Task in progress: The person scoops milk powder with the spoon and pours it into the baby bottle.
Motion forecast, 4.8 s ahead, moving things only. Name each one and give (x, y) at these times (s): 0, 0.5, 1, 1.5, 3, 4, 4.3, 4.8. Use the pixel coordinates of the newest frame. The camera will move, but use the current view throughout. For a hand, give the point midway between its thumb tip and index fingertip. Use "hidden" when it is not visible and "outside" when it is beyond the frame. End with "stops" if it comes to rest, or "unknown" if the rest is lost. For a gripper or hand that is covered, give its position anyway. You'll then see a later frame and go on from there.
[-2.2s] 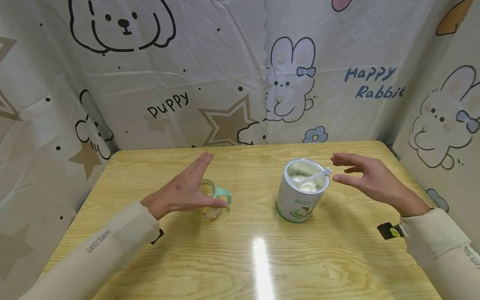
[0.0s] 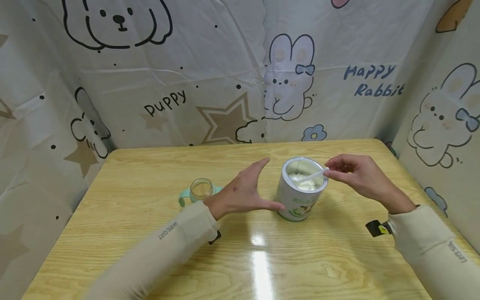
white plastic measuring spoon: (311, 177) (310, 177) (315, 171) (315, 172) (317, 173) (316, 169) (316, 166) (314, 160)
left hand: (275, 180) (284, 179) (295, 179) (297, 176) (299, 178) (298, 178) (291, 177) (278, 177)
right hand: (323, 170) (325, 172) (327, 166) (326, 168) (331, 160) (332, 158) (332, 155) (331, 150)

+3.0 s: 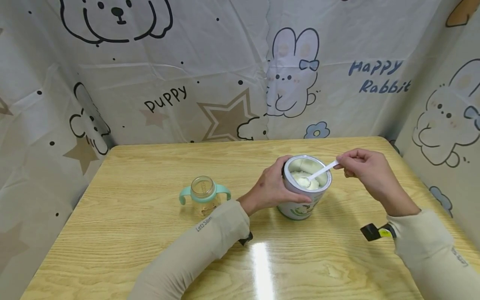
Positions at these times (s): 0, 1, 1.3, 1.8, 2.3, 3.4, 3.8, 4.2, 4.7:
white plastic measuring spoon: (320, 172) (320, 168) (320, 165) (317, 159) (311, 154) (285, 152) (277, 151) (266, 151) (255, 152)
left hand: (302, 177) (300, 177) (293, 176) (280, 176) (268, 171) (236, 165) (224, 165) (215, 172) (208, 183)
right hand: (335, 159) (336, 157) (336, 154) (335, 149) (329, 144) (304, 143) (297, 143) (287, 144) (276, 145)

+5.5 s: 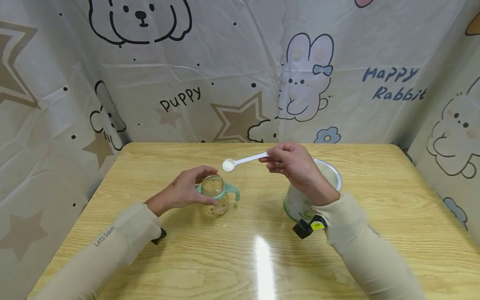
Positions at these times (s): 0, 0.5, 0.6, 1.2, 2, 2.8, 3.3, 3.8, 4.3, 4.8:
white plastic measuring spoon: (246, 160) (234, 168) (233, 169) (227, 178) (226, 178) (224, 176) (227, 167) (232, 161) (248, 152) (268, 150)
left hand: (218, 186) (217, 187) (218, 187) (218, 187) (218, 186) (216, 183) (216, 180) (218, 174) (228, 170) (239, 169)
right hand: (266, 154) (254, 160) (252, 161) (243, 168) (240, 169) (240, 170) (245, 160) (252, 154) (269, 146) (290, 144)

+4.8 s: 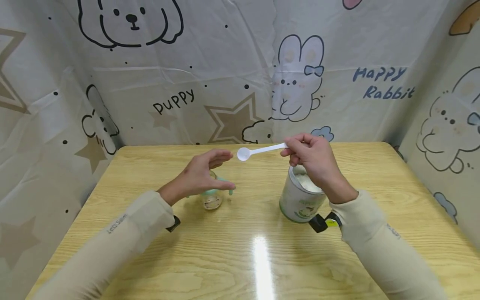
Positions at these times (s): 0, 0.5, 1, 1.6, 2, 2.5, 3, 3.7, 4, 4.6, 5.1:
white plastic measuring spoon: (262, 150) (283, 149) (303, 152) (324, 161) (329, 164) (326, 170) (321, 172) (309, 174) (308, 175) (319, 170) (325, 171)
left hand: (233, 169) (249, 172) (261, 173) (281, 176) (288, 177) (297, 179) stops
right hand: (283, 143) (304, 143) (324, 147) (343, 155) (349, 158) (344, 163) (335, 166) (315, 167) (311, 168) (337, 162) (343, 164)

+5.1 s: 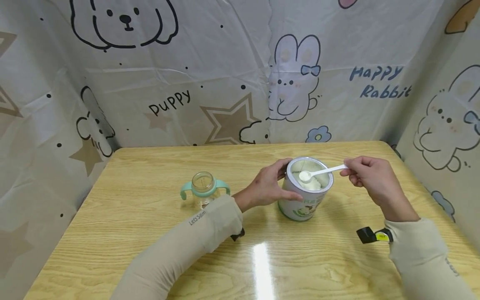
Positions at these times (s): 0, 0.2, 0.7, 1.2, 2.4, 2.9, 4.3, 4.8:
white plastic measuring spoon: (323, 172) (323, 171) (323, 165) (319, 159) (288, 153) (275, 153) (244, 153) (234, 154)
left hand: (296, 177) (296, 177) (289, 176) (279, 174) (249, 169) (236, 168) (208, 168) (203, 173)
right hand: (341, 164) (341, 163) (342, 157) (339, 151) (306, 144) (294, 142) (265, 142) (254, 144)

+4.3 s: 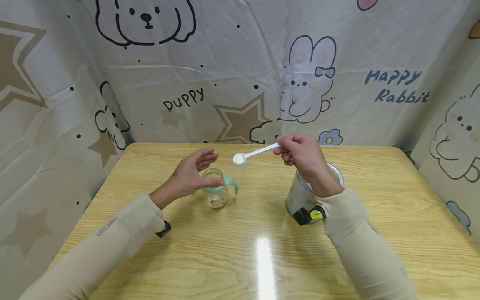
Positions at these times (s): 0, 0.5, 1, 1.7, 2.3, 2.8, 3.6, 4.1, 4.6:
white plastic measuring spoon: (256, 152) (245, 153) (237, 158) (227, 166) (224, 172) (223, 173) (227, 168) (242, 163) (260, 157)
left hand: (219, 165) (214, 170) (216, 175) (216, 176) (216, 176) (216, 176) (218, 172) (226, 170) (234, 166)
right hand: (277, 142) (266, 144) (257, 148) (245, 156) (240, 163) (241, 165) (245, 160) (261, 154) (279, 148)

